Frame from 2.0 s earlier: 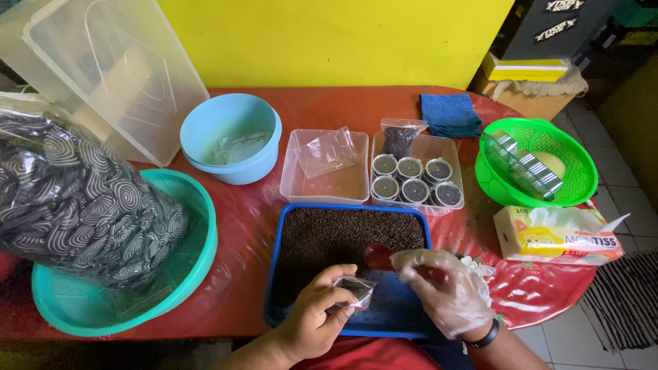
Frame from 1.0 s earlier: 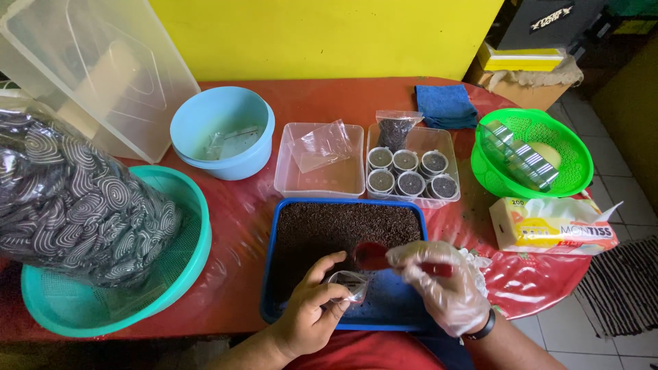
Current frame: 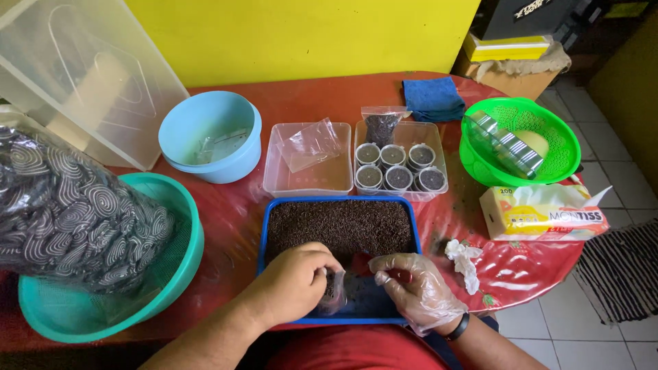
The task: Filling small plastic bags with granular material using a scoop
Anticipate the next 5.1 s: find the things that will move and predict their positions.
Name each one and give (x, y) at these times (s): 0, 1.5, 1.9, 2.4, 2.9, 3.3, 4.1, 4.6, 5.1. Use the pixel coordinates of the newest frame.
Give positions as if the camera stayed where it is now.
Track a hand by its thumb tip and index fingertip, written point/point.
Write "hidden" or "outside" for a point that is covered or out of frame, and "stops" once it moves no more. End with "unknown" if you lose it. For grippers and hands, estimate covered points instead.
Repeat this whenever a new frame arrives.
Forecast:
small clear plastic bag: (333, 291) (325, 281) (341, 278) (333, 282) (331, 271) (328, 275) stops
red plastic scoop: (369, 266) (364, 267) (372, 272) (370, 262) (368, 266) (367, 256) (363, 249) (373, 254) (370, 255)
left hand: (319, 271)/(340, 273) (310, 268)/(314, 265) (328, 270)/(331, 265) (316, 282)/(324, 279) (319, 271)/(321, 273) (313, 282)/(317, 280) stops
right hand: (378, 275)/(373, 271) (371, 262)/(363, 259) (377, 276)/(370, 268) (378, 266)/(372, 258) (375, 268)/(367, 260) (375, 256)/(368, 248) (391, 260)/(386, 259) (386, 257)/(380, 253) (375, 256)/(369, 251)

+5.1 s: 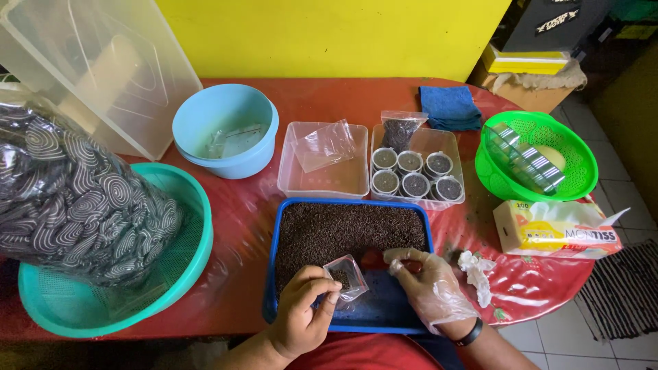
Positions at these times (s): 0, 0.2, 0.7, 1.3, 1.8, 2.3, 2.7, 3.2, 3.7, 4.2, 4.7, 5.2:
red plastic scoop: (385, 261) (381, 260) (388, 255) (385, 269) (379, 258) (391, 252) (368, 274) (382, 273) (383, 260) (378, 273) (389, 264) (389, 255)
right hand: (391, 263)/(384, 257) (388, 262)/(381, 255) (417, 266)/(409, 260) (396, 269)/(389, 263) (385, 259)/(380, 255) (422, 263)/(418, 252) (395, 298)/(387, 294) (394, 273)/(384, 267) (392, 260)/(387, 255) (407, 294)/(402, 286) (400, 262)/(392, 255) (402, 255)/(395, 252)

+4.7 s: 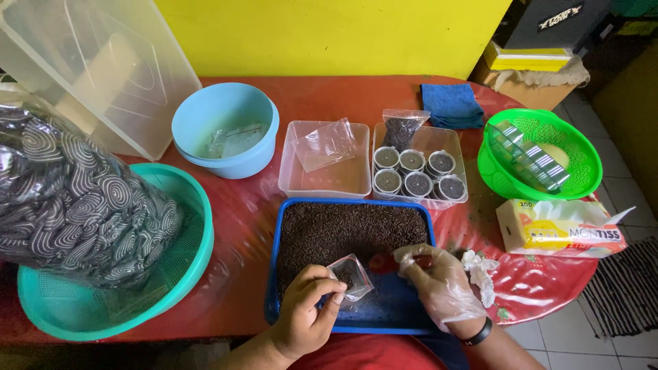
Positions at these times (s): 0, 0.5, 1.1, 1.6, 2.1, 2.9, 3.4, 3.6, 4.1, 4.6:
red plastic scoop: (392, 264) (392, 255) (394, 259) (407, 258) (407, 252) (410, 258) (415, 251) (394, 265) (407, 265) (408, 253)
right hand: (403, 262)/(395, 255) (405, 255)/(398, 252) (421, 278)/(417, 279) (419, 256)/(413, 253) (439, 257)/(428, 252) (422, 255)/(416, 251) (443, 252)/(434, 246) (420, 295)/(410, 281) (417, 268)/(413, 261) (426, 254)/(420, 247)

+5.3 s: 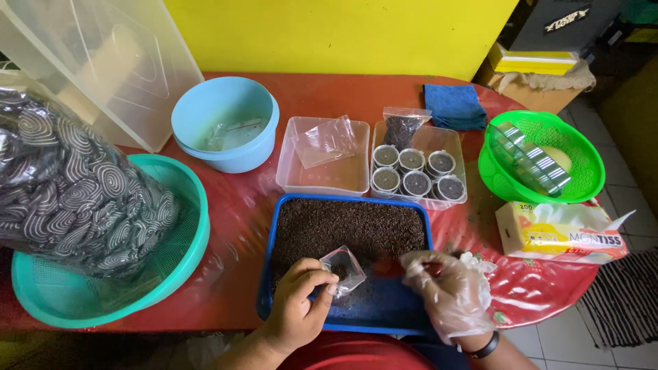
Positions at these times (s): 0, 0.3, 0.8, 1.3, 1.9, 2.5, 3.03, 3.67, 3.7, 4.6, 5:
red plastic scoop: (397, 267) (393, 265) (402, 258) (399, 267) (392, 259) (379, 261) (384, 269) (392, 253) (385, 256) (388, 262) (399, 256)
right hand: (411, 267)/(404, 261) (403, 265)/(398, 260) (426, 265)/(420, 256) (415, 269)/(407, 270) (401, 260)/(397, 255) (408, 284)/(400, 283) (392, 272)/(387, 266) (418, 276)/(412, 277) (415, 282)/(409, 281) (394, 267)/(391, 259) (425, 269)/(417, 280)

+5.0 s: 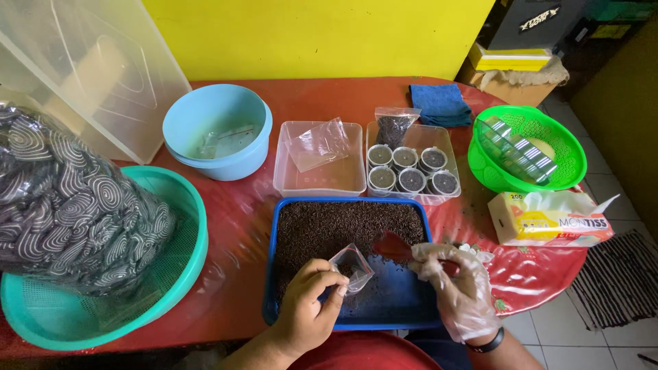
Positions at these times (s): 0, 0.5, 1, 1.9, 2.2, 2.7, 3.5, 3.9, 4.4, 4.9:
red plastic scoop: (403, 251) (399, 264) (378, 268) (400, 269) (393, 272) (394, 259) (403, 276) (405, 257) (406, 255) (403, 271)
right hand: (429, 261)/(422, 273) (418, 265)/(407, 266) (383, 271)/(375, 265) (413, 264)/(404, 261) (401, 267)/(394, 262) (409, 263)/(399, 261) (420, 271)/(411, 269) (416, 259)/(411, 254) (439, 277)/(433, 272) (419, 272)/(410, 267)

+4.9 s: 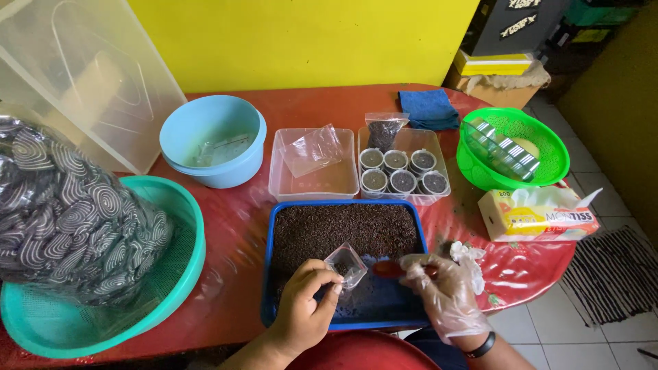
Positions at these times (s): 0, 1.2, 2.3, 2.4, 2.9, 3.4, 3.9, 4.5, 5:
small clear plastic bag: (345, 269) (345, 276) (335, 261) (330, 262) (317, 260) (303, 263) (300, 271) (290, 275) (287, 280)
red plastic scoop: (397, 269) (413, 263) (429, 308) (417, 306) (337, 285) (382, 301) (319, 298) (313, 316) (315, 310)
left hand: (337, 284)/(340, 281) (336, 286)/(340, 284) (326, 257)/(321, 261) (322, 257)/(317, 261) (311, 259)/(305, 262) (293, 260)/(290, 264) (288, 267)/(284, 271) (278, 271)/(274, 277) (278, 277)/(273, 280)
right hand: (412, 269)/(404, 265) (437, 276)/(427, 268) (418, 292)/(423, 300) (408, 285)/(408, 296) (352, 275)/(346, 274) (389, 278)/(390, 289) (335, 301)/(331, 293) (325, 317)/(313, 310) (329, 309)/(326, 307)

